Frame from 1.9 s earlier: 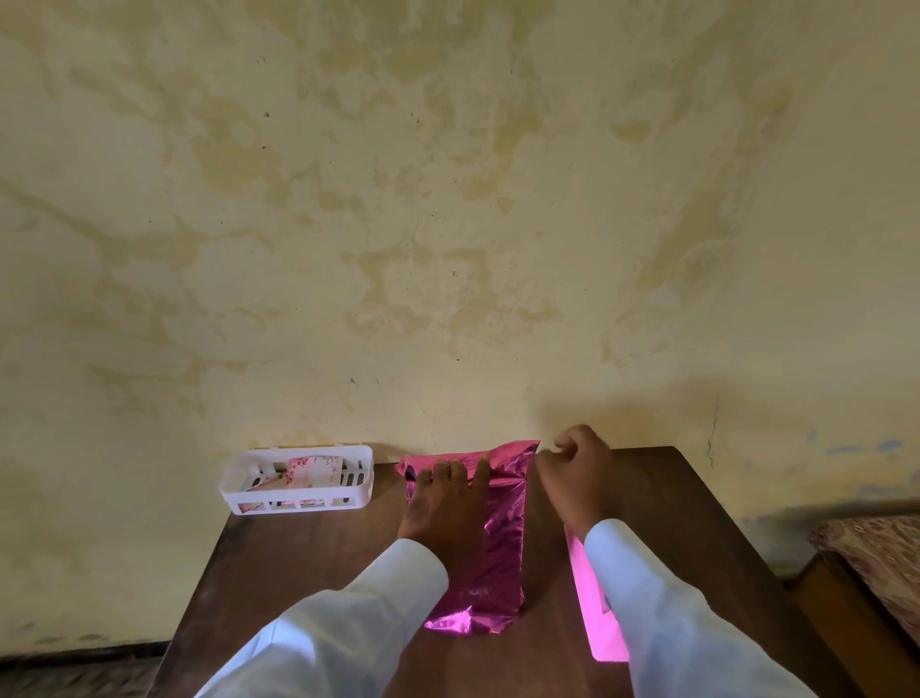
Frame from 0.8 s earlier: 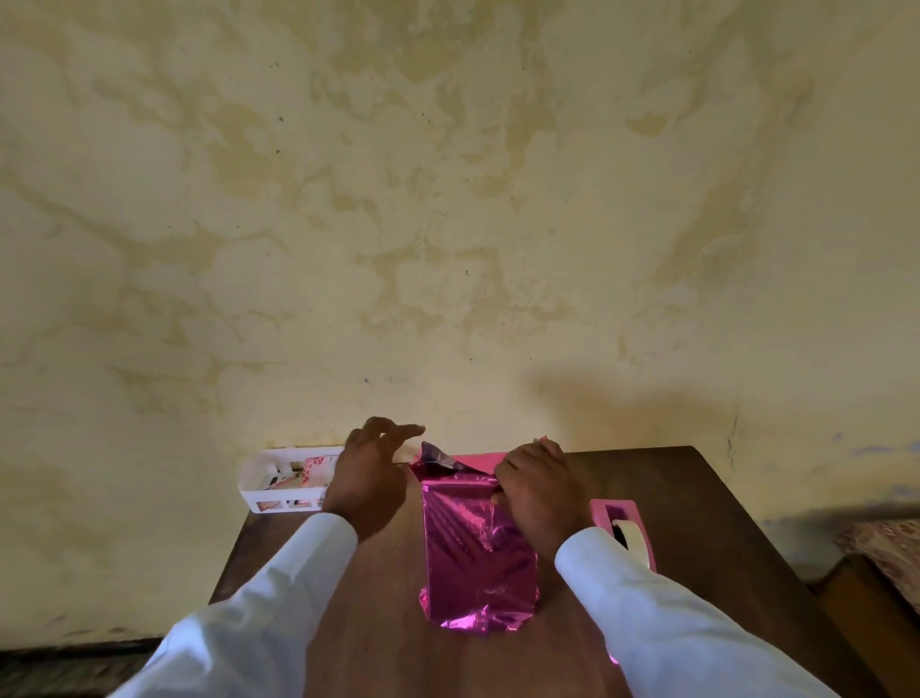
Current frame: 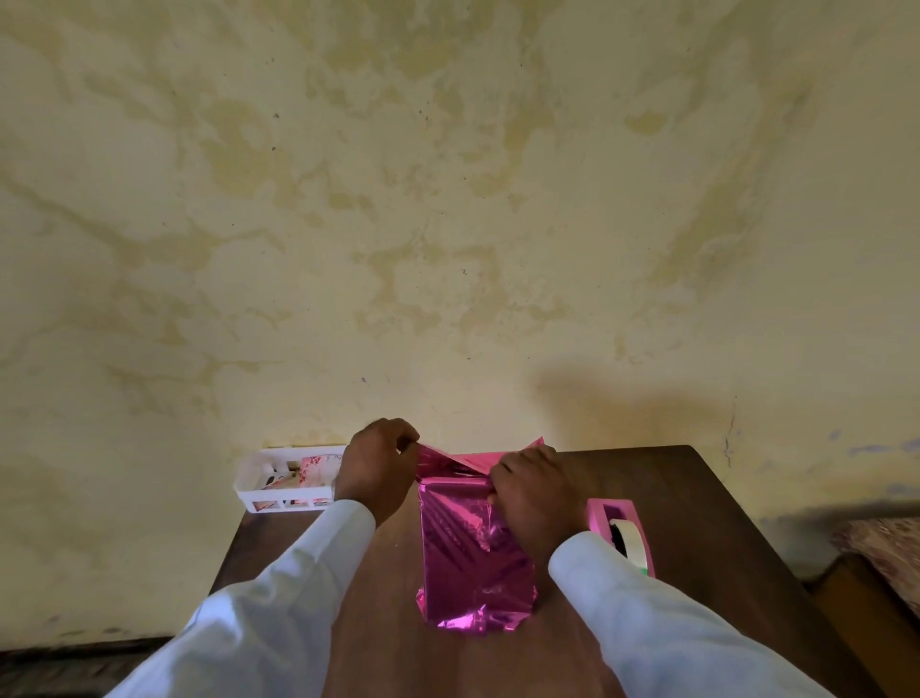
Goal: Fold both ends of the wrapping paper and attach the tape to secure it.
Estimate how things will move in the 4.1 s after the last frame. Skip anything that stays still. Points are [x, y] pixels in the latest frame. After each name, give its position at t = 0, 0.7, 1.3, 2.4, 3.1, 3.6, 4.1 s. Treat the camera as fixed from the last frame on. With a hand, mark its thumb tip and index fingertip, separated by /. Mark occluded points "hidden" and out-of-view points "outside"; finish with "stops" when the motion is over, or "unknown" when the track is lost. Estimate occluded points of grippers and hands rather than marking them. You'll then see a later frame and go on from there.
left hand: [407, 440]/[416, 436] [407, 441]/[412, 438] [412, 444]/[420, 437] [414, 441]/[414, 426] [452, 479]/[452, 468] [473, 484]/[477, 490] [472, 475]/[460, 489]
right hand: [494, 494]/[500, 483] [500, 497]/[501, 489] [505, 504]/[503, 490] [508, 491]/[502, 474] [503, 487]/[501, 474] [502, 505]/[506, 503] [516, 513]/[514, 487]

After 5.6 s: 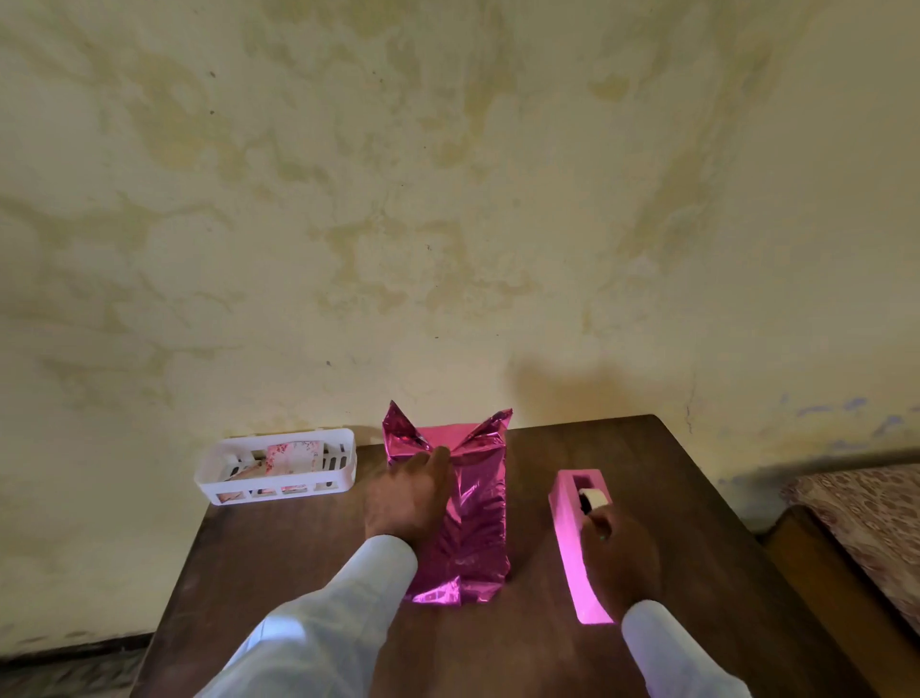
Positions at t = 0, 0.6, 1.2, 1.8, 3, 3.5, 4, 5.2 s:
box wrapped in shiny pink paper: [460, 514] [466, 516] [462, 514] [462, 513] [464, 536] [452, 537] stops
strip of clear tape: hidden hidden [615, 572] [622, 603] [445, 443] [468, 474] stops
left hand: [445, 465]/[442, 465] [449, 470]/[446, 456] [450, 465]/[447, 451] [444, 469]/[445, 439] [441, 500]/[451, 459] [430, 500]/[427, 483] [450, 474]/[450, 448] [424, 498]/[433, 486]
right hand: [587, 522]/[585, 530] [610, 560]/[613, 566] [611, 577]/[613, 583] [619, 604]/[616, 615] [452, 419]/[439, 419] [480, 450]/[468, 454] [475, 452]/[463, 454] [469, 460]/[460, 463]

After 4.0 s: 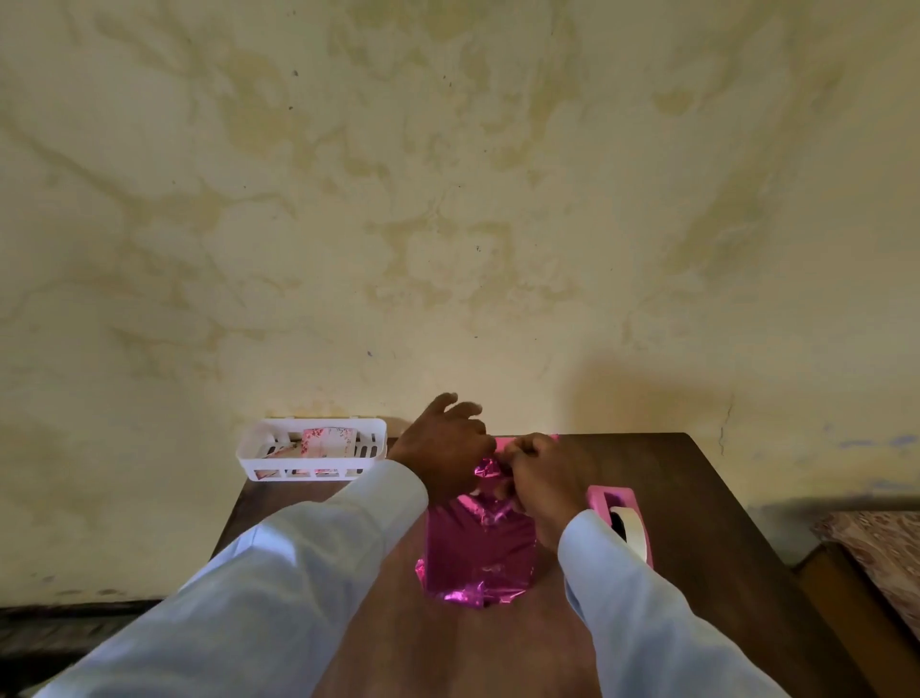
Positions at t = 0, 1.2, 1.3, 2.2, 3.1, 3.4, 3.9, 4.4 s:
strip of clear tape: [502, 468] [501, 475] [502, 476] [493, 476] [489, 486] hidden hidden hidden
left hand: [486, 469]/[486, 444] [458, 490]/[468, 479] [459, 491]/[467, 479] [459, 491]/[469, 481] stops
right hand: [512, 450]/[499, 451] [505, 457]/[497, 459] [506, 458]/[498, 460] [496, 464]/[504, 457] [491, 472]/[505, 472] [488, 468]/[512, 471] [493, 485]/[515, 493] [509, 492]/[526, 508]

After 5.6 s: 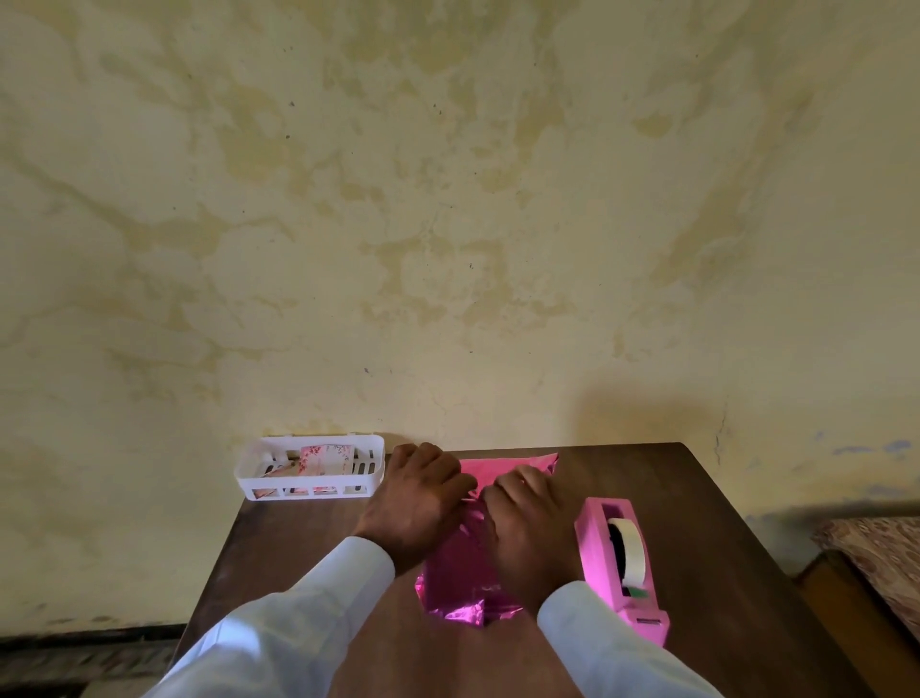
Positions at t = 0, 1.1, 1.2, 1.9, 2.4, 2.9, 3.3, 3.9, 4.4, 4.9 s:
box wrapped in shiny pink paper: [470, 545] [466, 545] [469, 549] [491, 556] stops
left hand: [468, 501]/[466, 484] [465, 501]/[437, 469] [459, 486]/[439, 468] [459, 463]/[468, 467] [488, 434]/[494, 441] [473, 433]/[483, 409] [468, 423]/[477, 427] [472, 428]/[474, 404] [479, 416]/[471, 405] [471, 431]/[486, 426]
right hand: [483, 505]/[491, 512] [492, 520]/[486, 508] [483, 492]/[481, 485] [491, 484]/[515, 493] [507, 468]/[500, 478] [503, 475]/[488, 463] [497, 485]/[481, 452] [491, 494]/[484, 454] stops

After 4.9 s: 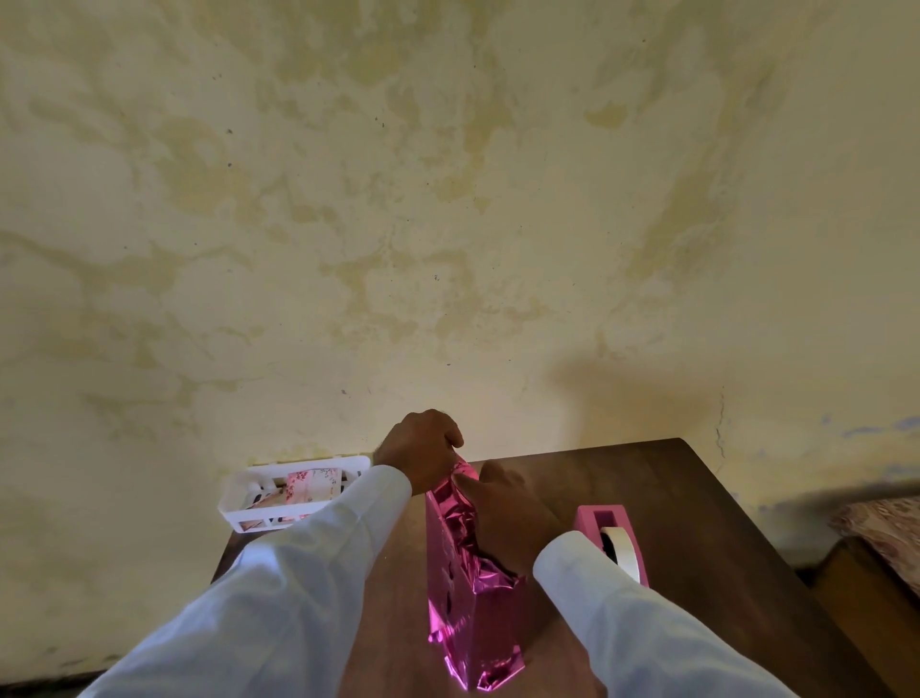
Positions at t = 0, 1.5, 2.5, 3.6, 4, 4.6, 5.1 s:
left hand: [444, 450]/[460, 443] [445, 460]/[449, 441] [442, 432]/[434, 437] [451, 450]/[448, 439] [426, 453]/[443, 444] [427, 452]/[445, 458] [438, 473]/[440, 444]
right hand: [471, 519]/[454, 471] [465, 516]/[448, 473] [461, 532]/[451, 476] [458, 537]/[449, 478] [454, 534]/[449, 478] stops

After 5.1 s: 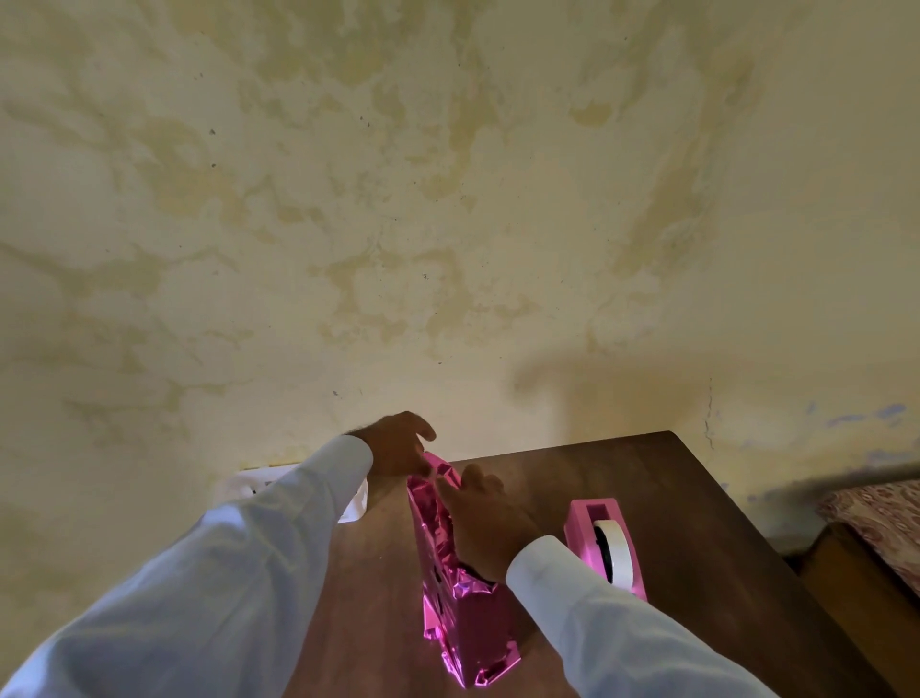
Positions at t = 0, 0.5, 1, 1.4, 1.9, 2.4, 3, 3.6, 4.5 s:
left hand: [431, 471]/[433, 442] [421, 458]/[443, 448] [433, 460]/[450, 446] [421, 473]/[446, 449] [425, 484]/[448, 434] [428, 509]/[431, 431] [427, 488]/[429, 444] stops
right hand: [449, 524]/[438, 473] [461, 508]/[439, 485] [457, 516]/[439, 500] [453, 522]/[431, 503] [452, 523]/[436, 510] [451, 524]/[431, 502] [467, 514]/[446, 507] [659, 569]/[668, 589] [632, 600]/[631, 606]

